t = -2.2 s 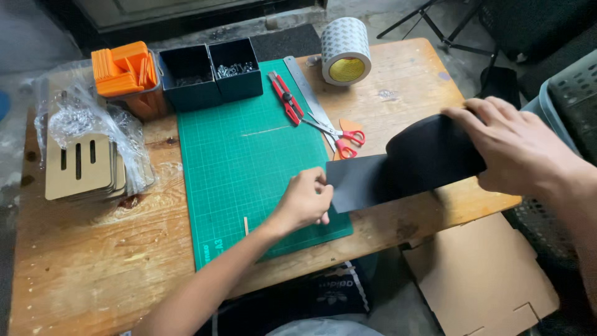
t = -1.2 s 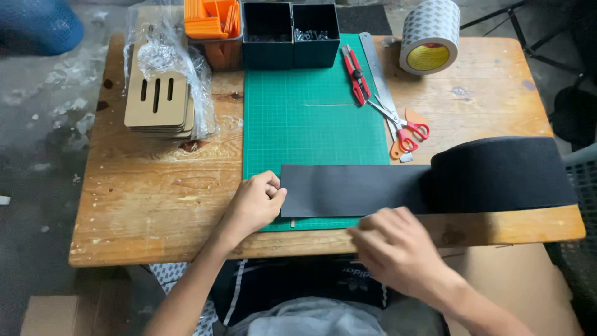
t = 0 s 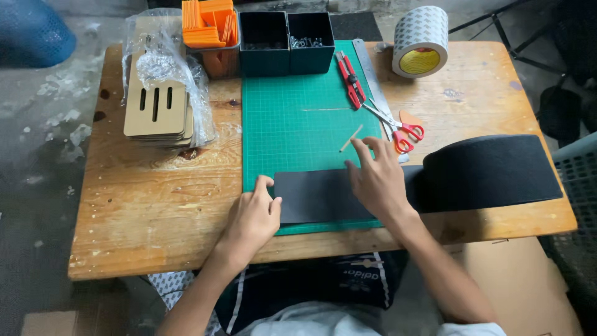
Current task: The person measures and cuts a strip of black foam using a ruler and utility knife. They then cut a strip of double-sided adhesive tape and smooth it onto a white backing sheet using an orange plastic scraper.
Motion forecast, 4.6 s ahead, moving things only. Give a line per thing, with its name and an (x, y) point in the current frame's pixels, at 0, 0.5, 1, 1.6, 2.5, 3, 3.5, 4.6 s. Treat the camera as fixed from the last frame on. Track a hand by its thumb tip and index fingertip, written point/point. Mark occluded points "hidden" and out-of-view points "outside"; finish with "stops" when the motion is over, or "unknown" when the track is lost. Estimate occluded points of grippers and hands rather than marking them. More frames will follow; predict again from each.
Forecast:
black foam roll: (491, 173) (492, 173) (491, 172) (485, 172) (483, 163) (483, 165) (481, 165) (478, 165)
left hand: (277, 201)/(272, 186) (286, 210)/(283, 196) (281, 215)/(281, 200) (277, 213)/(279, 196) (275, 204)/(278, 188) (272, 207)/(277, 190) (272, 207)/(277, 191) (267, 206)/(274, 189)
right hand: (351, 159)/(355, 140) (369, 196)/(407, 167) (371, 199)/(410, 169) (371, 194)/(408, 166) (369, 187)/(408, 160) (370, 189)/(408, 161) (369, 189)/(408, 160) (364, 189)/(404, 160)

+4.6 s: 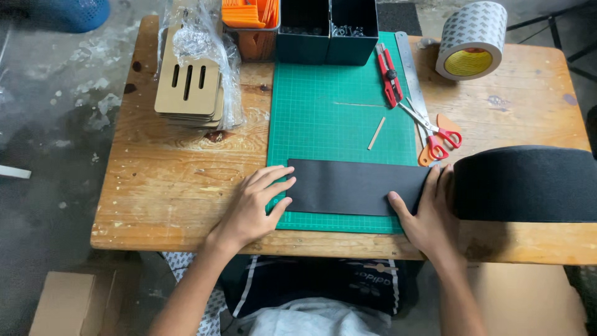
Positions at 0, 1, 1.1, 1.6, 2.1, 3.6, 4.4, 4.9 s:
right hand: (391, 193)/(437, 167) (393, 191)/(436, 167) (392, 192)/(436, 169) (409, 195)/(444, 170) (423, 193)/(445, 173) (423, 194)/(444, 172) (431, 196)/(449, 172) (432, 195)/(450, 171)

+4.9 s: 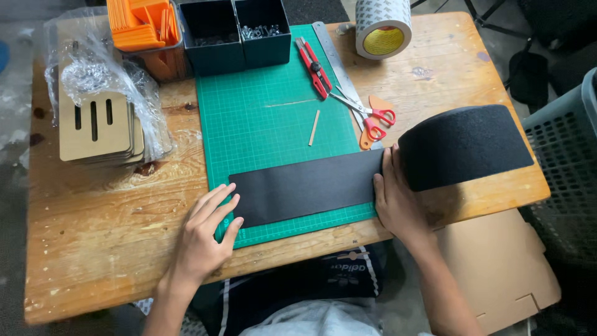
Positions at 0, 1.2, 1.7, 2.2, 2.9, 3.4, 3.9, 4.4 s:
black foam roll: (463, 148) (449, 149) stops
red-handled scissors: (363, 111) (363, 111) (363, 111) (363, 111) (363, 111) (363, 111) (366, 104) (392, 91)
left hand: (240, 218)/(240, 197) (238, 219)/(239, 199) (236, 219)/(238, 199) (240, 219)/(239, 199) (326, 182)/(341, 166) (325, 179)/(329, 180) stops
right hand: (376, 176)/(389, 149) (312, 182)/(322, 152) (291, 209)/(302, 167) (322, 197)/(339, 157) (324, 198)/(341, 160) (330, 185)/(339, 152) (330, 120)/(349, 111) (354, 108)/(366, 103)

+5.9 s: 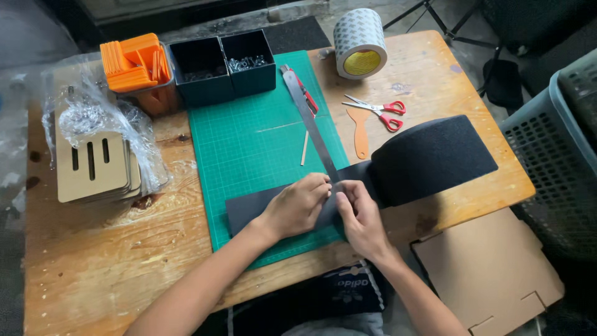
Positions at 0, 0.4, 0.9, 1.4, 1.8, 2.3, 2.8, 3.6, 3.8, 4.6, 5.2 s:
black foam roll: (433, 160) (433, 160) (445, 155) (455, 154) (455, 155) (454, 155) (448, 155) (453, 155) (454, 155) (445, 157) (447, 156)
steel ruler: (316, 138) (325, 147) (350, 132) (358, 139) (357, 143) (354, 145) stops
left hand: (321, 198)/(325, 197) (322, 197)/(325, 197) (322, 196)/(324, 198) (322, 197)/(322, 199) (320, 205)/(323, 201) (299, 217)/(310, 204) (296, 218)/(307, 203) (302, 219)/(310, 210) (303, 219)/(311, 210) (239, 241)/(237, 217) (236, 241)/(237, 217)
right hand: (341, 194)/(336, 188) (343, 183)/(349, 177) (359, 170)/(369, 150) (360, 174)/(383, 148) (361, 174)/(385, 150) (360, 175)/(385, 152) (359, 178)/(382, 155) (356, 175)/(376, 170) (358, 178)/(384, 152) (360, 179)/(382, 156) (361, 176)/(385, 151)

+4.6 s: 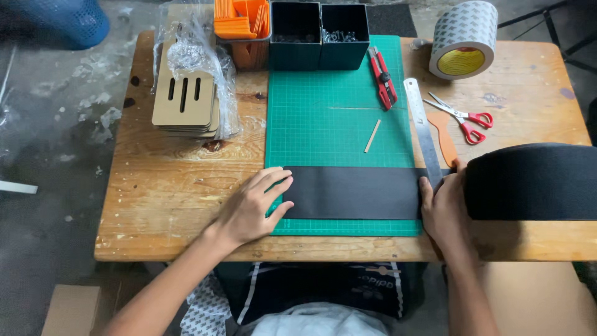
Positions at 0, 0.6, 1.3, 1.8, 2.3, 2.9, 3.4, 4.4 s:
black foam roll: (532, 182) (534, 180) (536, 181) (544, 182) (542, 184) (508, 181) (523, 182) (523, 182)
steel ruler: (426, 143) (428, 143) (428, 142) (429, 144) (433, 144) (316, 213) (327, 231) (404, 204)
right hand: (423, 179)/(454, 162) (425, 178)/(460, 158) (427, 174)/(460, 157) (425, 176)/(457, 159) (425, 180)/(449, 173) (331, 261)/(329, 224) (340, 284)/(341, 243) (403, 259)/(409, 220)

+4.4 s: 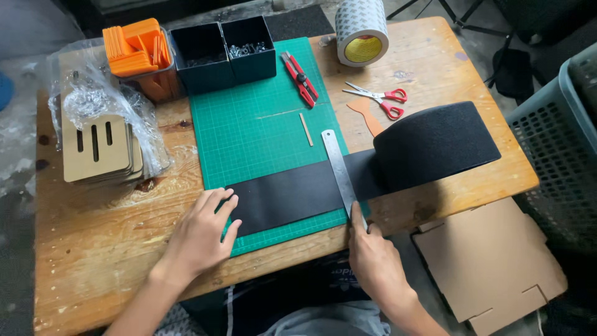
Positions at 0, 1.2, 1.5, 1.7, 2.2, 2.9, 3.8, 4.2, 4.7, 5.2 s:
left hand: (238, 222)/(236, 198) (338, 183)/(342, 178) stops
right hand: (359, 242)/(356, 205) (346, 240)/(353, 204) (355, 239)/(360, 209) (356, 240)/(361, 209) (358, 239)/(362, 210) (356, 241)/(361, 209) (356, 241)/(361, 210) (357, 241)/(361, 210) (356, 240)/(362, 209) (345, 195)/(361, 204)

